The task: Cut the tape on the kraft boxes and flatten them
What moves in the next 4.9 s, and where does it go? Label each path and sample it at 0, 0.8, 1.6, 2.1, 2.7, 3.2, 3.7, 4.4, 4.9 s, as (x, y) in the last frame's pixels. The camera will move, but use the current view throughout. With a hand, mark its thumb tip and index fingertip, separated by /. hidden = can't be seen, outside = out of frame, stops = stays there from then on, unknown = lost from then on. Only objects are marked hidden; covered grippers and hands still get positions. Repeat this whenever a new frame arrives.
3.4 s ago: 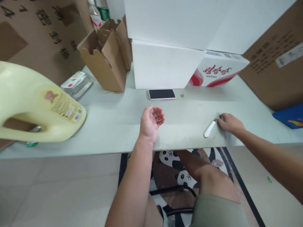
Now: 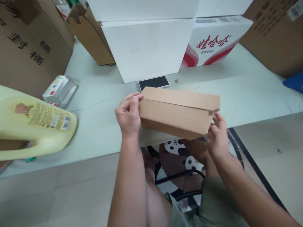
taped kraft cardboard box: (178, 112) (181, 91) (162, 105) (162, 106) (162, 106) (164, 106) (168, 108) stops
white utility knife: hidden hidden (210, 111) (210, 117) (209, 126) (207, 142) (218, 155) (199, 143) (215, 159)
left hand: (136, 96)/(144, 97) (156, 103)/(164, 114) (156, 105)/(163, 98) (156, 105)/(164, 98) (156, 105)/(164, 99) (158, 105)/(166, 99) stops
right hand: (209, 124)/(211, 112) (202, 129)/(199, 103) (204, 112)/(206, 102) (208, 117)/(207, 114) unknown

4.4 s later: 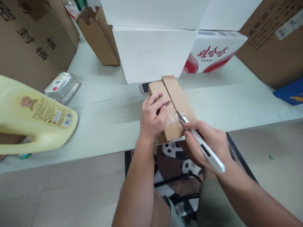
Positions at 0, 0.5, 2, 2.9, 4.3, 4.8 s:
taped kraft cardboard box: (173, 107) (174, 109) (157, 102) (172, 104) (189, 126) (188, 108)
white utility knife: (201, 143) (217, 157) (203, 110) stops
left hand: (163, 106)/(171, 101) (163, 106)/(171, 101) (144, 99)/(150, 95) (153, 100)/(152, 104) (166, 110)/(161, 113) (156, 96)/(156, 98)
right hand: (187, 131)/(184, 130) (199, 141)/(194, 141) (185, 125)/(181, 120) (188, 126)/(188, 117) (244, 124)/(235, 126) (233, 129)/(222, 126)

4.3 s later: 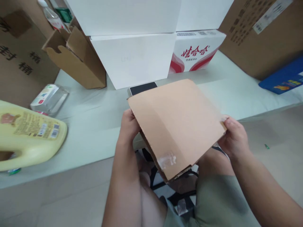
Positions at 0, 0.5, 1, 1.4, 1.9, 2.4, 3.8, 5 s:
taped kraft cardboard box: (176, 126) (173, 109) (253, 102) (273, 49) (221, 56) stops
taped kraft cardboard box: (77, 61) (77, 61) (77, 61) (77, 61) (77, 61) (77, 61) (128, 134) (182, 104)
left hand: (149, 113)/(145, 116) (137, 101)/(139, 103) (147, 100)/(160, 105) (152, 99)/(163, 106) (144, 100)/(156, 106) (127, 107)/(139, 110) (75, 123)/(81, 111) (148, 97)/(145, 96)
right hand: (223, 120)/(217, 122) (215, 125)/(208, 123) (275, 123)/(273, 129) (269, 70)/(279, 71) (210, 105)/(210, 101) unknown

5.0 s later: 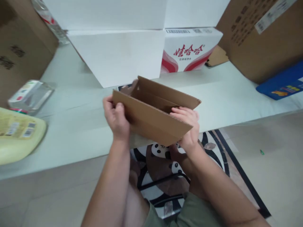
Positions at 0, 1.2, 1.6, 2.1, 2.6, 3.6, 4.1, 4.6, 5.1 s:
taped kraft cardboard box: (155, 112) (162, 113) (168, 116) (163, 118) (161, 117) (147, 92) (150, 100) stops
white utility knife: (178, 113) (178, 113) (178, 113) (178, 113) (178, 113) (178, 113) (178, 113) (178, 113) (167, 117)
left hand: (119, 103)/(119, 101) (138, 105)/(130, 99) (139, 107)/(135, 103) (139, 106)/(139, 100) (140, 106)/(141, 97) (120, 105)/(121, 107) (138, 120)/(137, 125) (146, 122)/(146, 113) (146, 122)/(145, 113)
right hand: (182, 124)/(169, 116) (190, 135)/(195, 118) (202, 132)/(209, 110) (197, 126)/(188, 122) (198, 124)/(189, 122) (171, 138)/(167, 114) (166, 138)/(162, 121) (165, 131)/(161, 117) (171, 121)/(165, 114)

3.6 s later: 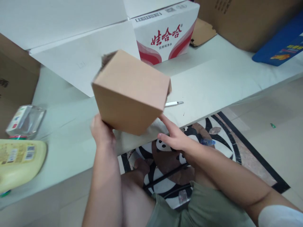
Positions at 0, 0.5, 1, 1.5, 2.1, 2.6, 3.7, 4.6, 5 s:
taped kraft cardboard box: (132, 91) (135, 100) (131, 102) (131, 103) (130, 104) (130, 103) (130, 103) (133, 102) (133, 101)
white utility knife: (172, 104) (172, 104) (172, 104) (159, 112) (159, 116) (159, 117) (159, 117) (183, 103) (155, 132)
left hand: (103, 112)/(105, 114) (127, 122)/(128, 127) (126, 126)/(126, 116) (126, 126)/(126, 116) (125, 126)/(126, 116) (125, 126)/(126, 115) (125, 126)/(125, 115) (136, 126)/(134, 116) (141, 126)/(138, 116)
right hand: (157, 136)/(152, 111) (150, 138)/(143, 121) (152, 129)/(144, 116) (162, 116)/(156, 110) (161, 117)/(156, 116) (161, 117)/(157, 116) (161, 117)/(156, 116) (180, 106)/(183, 99) (155, 129)/(157, 125)

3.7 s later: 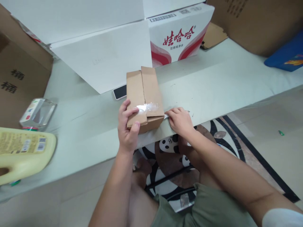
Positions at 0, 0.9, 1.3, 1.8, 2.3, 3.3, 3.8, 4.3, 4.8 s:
white utility knife: (168, 116) (201, 101) (185, 125) (177, 123) (184, 134) (183, 93) stops
left hand: (139, 122)/(139, 111) (150, 122)/(148, 112) (155, 123)/(151, 112) (154, 123)/(150, 113) (153, 121)/(149, 111) (110, 112)/(118, 112) (122, 113)/(116, 114) (125, 114)/(118, 115) (123, 112)/(118, 113)
right hand: (170, 117)/(164, 115) (196, 105)/(200, 97) (176, 124)/(181, 119) (170, 126)/(174, 119) (175, 132)/(179, 128) (170, 116)/(167, 113) (167, 115)/(167, 105) (168, 115)/(169, 106) (168, 114)/(174, 106)

